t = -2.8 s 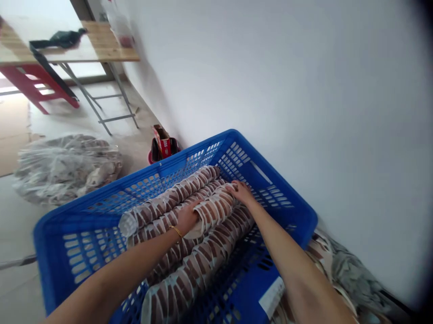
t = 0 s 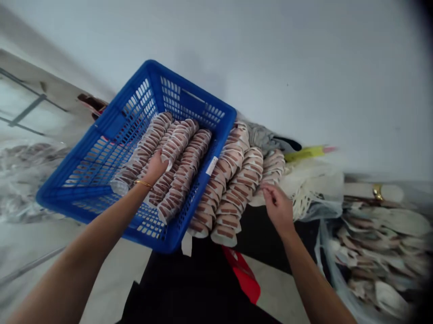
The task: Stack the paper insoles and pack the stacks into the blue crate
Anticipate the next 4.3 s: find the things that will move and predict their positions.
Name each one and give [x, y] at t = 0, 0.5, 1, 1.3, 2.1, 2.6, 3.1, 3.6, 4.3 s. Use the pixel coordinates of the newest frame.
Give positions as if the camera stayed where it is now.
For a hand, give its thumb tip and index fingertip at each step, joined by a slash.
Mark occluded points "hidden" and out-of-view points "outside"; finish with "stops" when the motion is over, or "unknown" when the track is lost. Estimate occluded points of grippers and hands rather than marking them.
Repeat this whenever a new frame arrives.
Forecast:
medium stack of brown-and-white insoles: [239, 195] [239, 195] [239, 195] [243, 194] [244, 190] [244, 189] [244, 188] [245, 186] [241, 190]
right hand: [262, 189]/[258, 186] [233, 239]/[239, 224] [232, 239]/[239, 222] [236, 228]/[238, 218] [236, 224]/[236, 215] [238, 224]/[243, 208] [238, 220]/[241, 205] [237, 224]/[240, 202] [255, 180]/[254, 177]

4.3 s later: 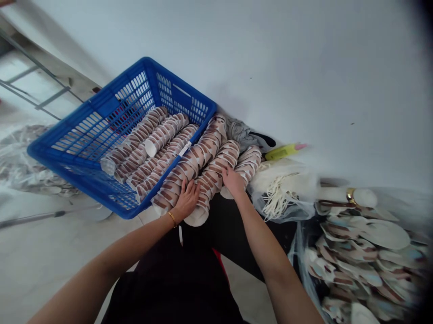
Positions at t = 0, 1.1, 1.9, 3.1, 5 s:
medium stack of brown-and-white insoles: [212, 180] [214, 180] [215, 180] [131, 160] [139, 158]
left hand: [196, 196]/[199, 184] [202, 196]/[206, 186] [202, 195]/[207, 183] [113, 164]/[120, 157] [145, 169]/[140, 161]

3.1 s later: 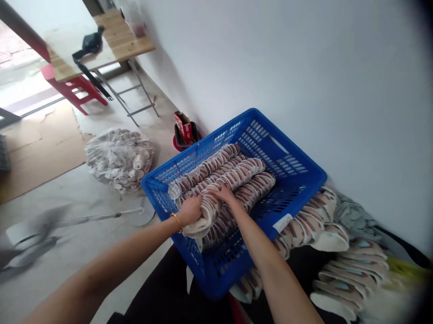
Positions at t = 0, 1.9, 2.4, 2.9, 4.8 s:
medium stack of brown-and-white insoles: [210, 205] [212, 203] [210, 204] [213, 202] [222, 211]
left hand: [196, 208]/[202, 200] [213, 212]/[207, 198] [211, 199]/[208, 192] [217, 194]/[213, 188] [237, 201]/[235, 193]
right hand: [209, 191]/[218, 183] [216, 195]/[215, 187] [218, 203]/[215, 189] [227, 166]/[228, 165] outside

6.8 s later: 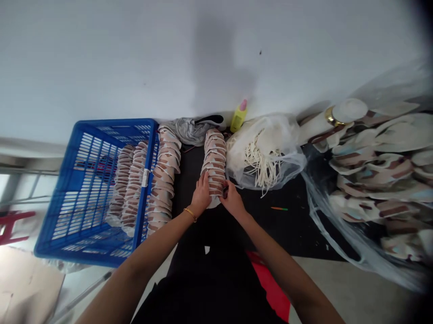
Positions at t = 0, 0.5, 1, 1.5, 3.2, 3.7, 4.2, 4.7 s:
short stack of brown-and-white insoles: [214, 164] [214, 163] [213, 165] [213, 168] [197, 181] [108, 178] [134, 167] [127, 168]
small bunch of nested insoles: [214, 193] [213, 194] [213, 195] [212, 196] [175, 220] [102, 202] hidden hidden
left hand: [208, 193]/[207, 172] [208, 192]/[206, 172] [208, 191]/[205, 171] [208, 190]/[206, 171] [176, 208]/[174, 188] [90, 194]/[90, 180] unknown
right hand: [221, 195]/[223, 179] [219, 195]/[220, 173] [220, 187]/[217, 172] [219, 155]/[220, 144] [185, 146]/[196, 136] [97, 150]/[111, 145] [124, 151]/[131, 147] [118, 160]/[120, 157]

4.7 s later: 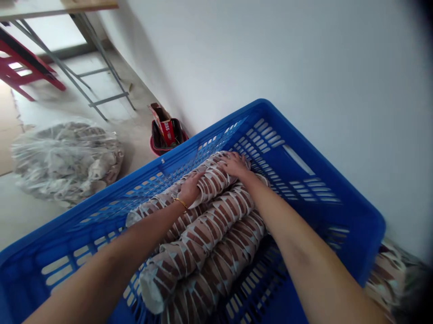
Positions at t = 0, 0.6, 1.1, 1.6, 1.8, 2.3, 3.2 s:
short stack of brown-and-white insoles: [215, 179] [216, 189] [218, 191] [221, 187] [220, 187] [225, 187] [221, 198]
long stack of brown-and-white insoles: [384, 279] [384, 279] [384, 279] [384, 279] [384, 279] [384, 279] outside
left hand: [197, 184]/[203, 173] [199, 197]/[207, 181] [201, 201]/[206, 181] [219, 190]/[214, 178] [218, 189]/[214, 177] [222, 196]/[221, 181] outside
right hand: [220, 163]/[220, 159] [225, 169]/[225, 168] [226, 168]/[227, 168] [226, 166]/[226, 167] [226, 160]/[225, 162] outside outside

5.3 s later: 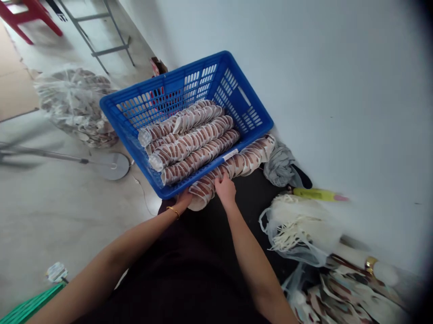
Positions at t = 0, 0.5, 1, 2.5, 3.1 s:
long stack of brown-and-white insoles: [230, 169] [227, 172] [227, 172] [217, 183] [214, 193]
left hand: [195, 186]/[196, 183] [196, 187]/[197, 182] [194, 188]/[197, 183] [192, 199]/[192, 188] [195, 204]/[198, 193]
right hand: [218, 178]/[221, 174] [224, 177]/[228, 169] [235, 164]/[244, 163] [226, 166]/[243, 166] [228, 181]/[242, 173]

